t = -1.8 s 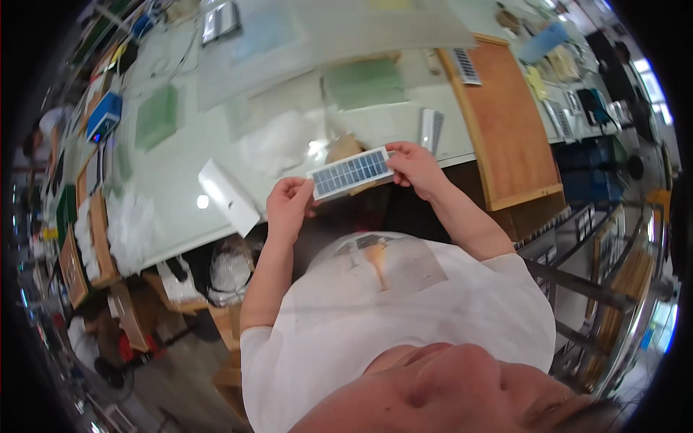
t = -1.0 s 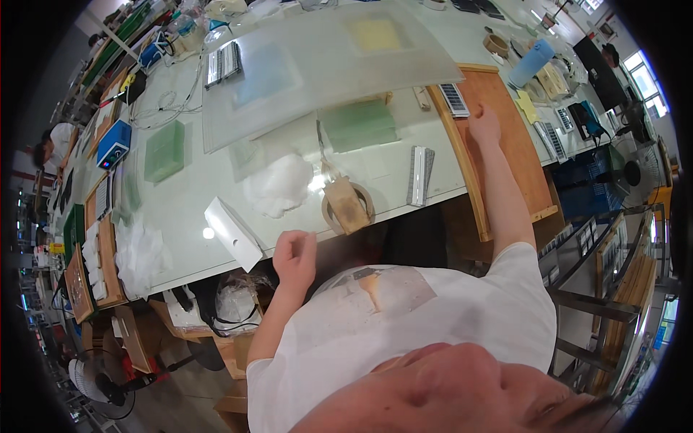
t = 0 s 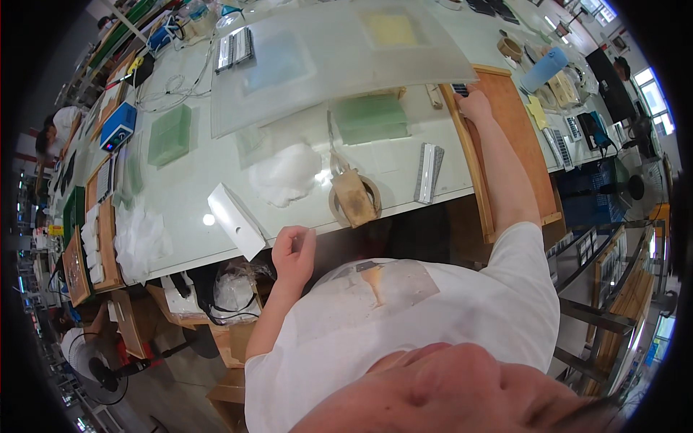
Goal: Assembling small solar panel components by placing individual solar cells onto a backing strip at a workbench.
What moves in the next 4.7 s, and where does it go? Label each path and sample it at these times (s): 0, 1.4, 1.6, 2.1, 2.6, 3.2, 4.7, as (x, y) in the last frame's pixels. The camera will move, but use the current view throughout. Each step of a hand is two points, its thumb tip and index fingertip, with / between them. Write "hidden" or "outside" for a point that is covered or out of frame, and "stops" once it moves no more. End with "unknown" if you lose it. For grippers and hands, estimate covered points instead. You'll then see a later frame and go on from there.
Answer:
translucent film strip: hidden hidden hidden (295, 175) (330, 210) (359, 194) (154, 223)
left hand: (311, 233)/(307, 235) (287, 178)/(286, 180) (290, 184)/(290, 184) (279, 178)/(282, 180) (306, 200)/(318, 200) (341, 173)/(336, 176) (165, 214)/(153, 211)
right hand: (455, 94)/(465, 89) (378, 211)/(380, 190) (376, 212)/(377, 192) (382, 212)/(383, 194) (364, 216)/(359, 184) (373, 208)/(377, 190) (374, 222)/(373, 210)

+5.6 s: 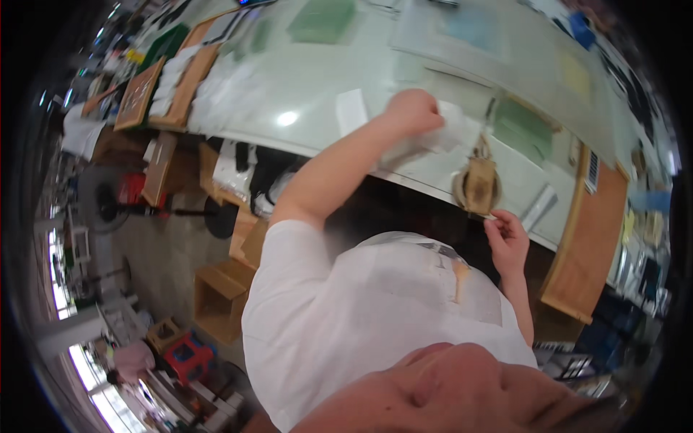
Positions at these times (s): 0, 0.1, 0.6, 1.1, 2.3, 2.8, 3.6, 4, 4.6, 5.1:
translucent film strip: (435, 130) (418, 125) (458, 180) (446, 186) (413, 125) (396, 127) (467, 186) (469, 189) (463, 209) (462, 212)
left hand: (436, 122)/(430, 120) (425, 102)/(424, 108) (444, 150)/(461, 158) (429, 136)/(436, 142) (421, 105)/(426, 107) (379, 85)/(413, 95) (463, 155)/(486, 160) (461, 156)/(486, 161) (457, 162)/(469, 169) (445, 182)/(455, 172)
right hand: (487, 224)/(492, 214) (487, 225)/(492, 216) (474, 206)/(492, 177) (467, 210)/(473, 188) (470, 231)/(473, 217) (468, 230)/(471, 215) (467, 222)/(476, 206) (465, 222)/(470, 219) (481, 225)/(481, 221) (484, 241)/(484, 239)

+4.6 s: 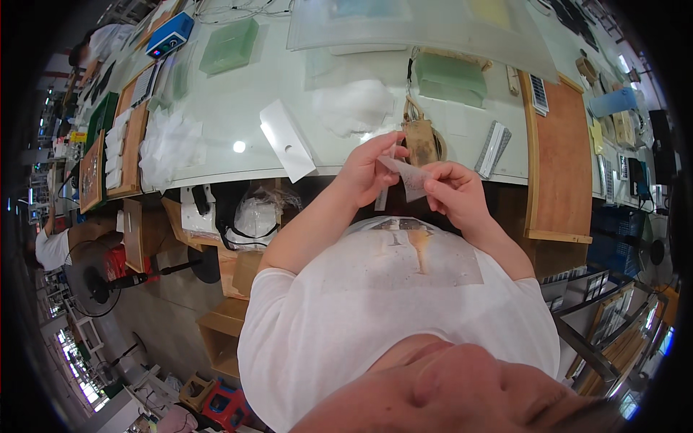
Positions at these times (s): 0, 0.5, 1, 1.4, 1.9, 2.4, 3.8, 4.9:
translucent film strip: (406, 175) (406, 179) (424, 149) (424, 148) (424, 147) (401, 148) hidden hidden
translucent film strip: hidden hidden hidden hidden hidden hidden (349, 112) (394, 172)
left hand: (384, 133)/(402, 135) (379, 156)/(389, 143) (417, 111)/(411, 89) (420, 113)/(414, 92) (419, 113)/(413, 92) (383, 119)/(386, 119) (342, 117)/(341, 110) (376, 168)/(377, 167)
right hand: (428, 184)/(427, 180) (437, 199)/(437, 196) (437, 177)/(444, 172) (432, 173)/(443, 171) (430, 174)/(443, 172) (433, 186)/(440, 178) unknown

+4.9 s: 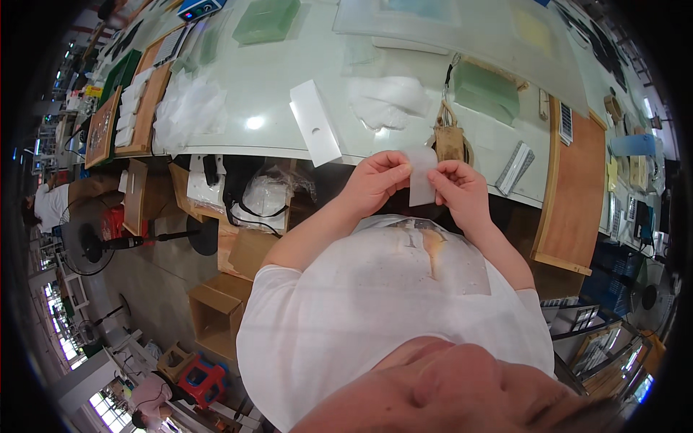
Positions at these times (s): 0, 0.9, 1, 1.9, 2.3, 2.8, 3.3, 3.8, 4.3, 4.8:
translucent film strip: (421, 174) (418, 176) (416, 173) (451, 180) (464, 174) (438, 173) (450, 154) (448, 154) hidden hidden
translucent film strip: hidden hidden hidden (409, 182) (400, 169) hidden hidden hidden hidden hidden
left hand: (405, 167)/(406, 166) (403, 186)/(407, 184) (407, 190)/(413, 188) (400, 174)/(401, 176) (396, 168)/(404, 160) (425, 143)/(426, 148) (448, 126)/(436, 122) (445, 125)/(435, 121) (245, 90)/(240, 96) (186, 195)/(187, 198)
right hand: (430, 177)/(431, 170) (435, 186)/(436, 180) (439, 187)/(445, 177) (460, 176)/(458, 169) (470, 176)/(467, 160) (449, 188)/(453, 162) (457, 172)/(468, 165) (455, 172)/(465, 163) (460, 182)/(462, 173) (423, 174)/(424, 168)

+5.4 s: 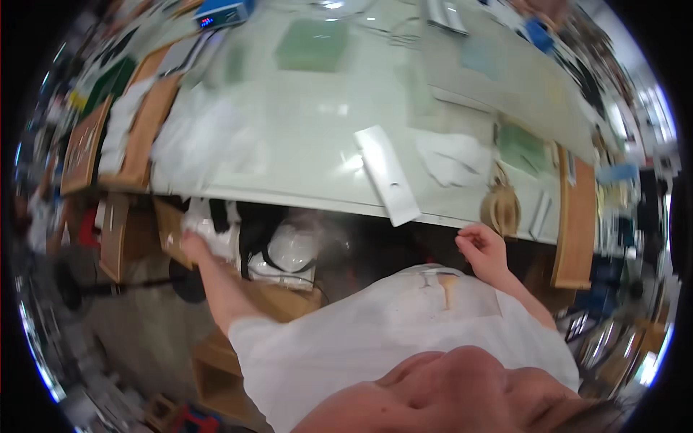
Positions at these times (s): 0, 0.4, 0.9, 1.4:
translucent film strip: hidden hidden (461, 154) (432, 147)
left hand: (188, 230)/(188, 232) (152, 173)/(152, 183) (455, 165)/(456, 153) (443, 127)/(434, 129)
right hand: (459, 240)/(461, 235) (461, 245)/(461, 240) (494, 253)/(495, 247) (503, 253)/(503, 247)

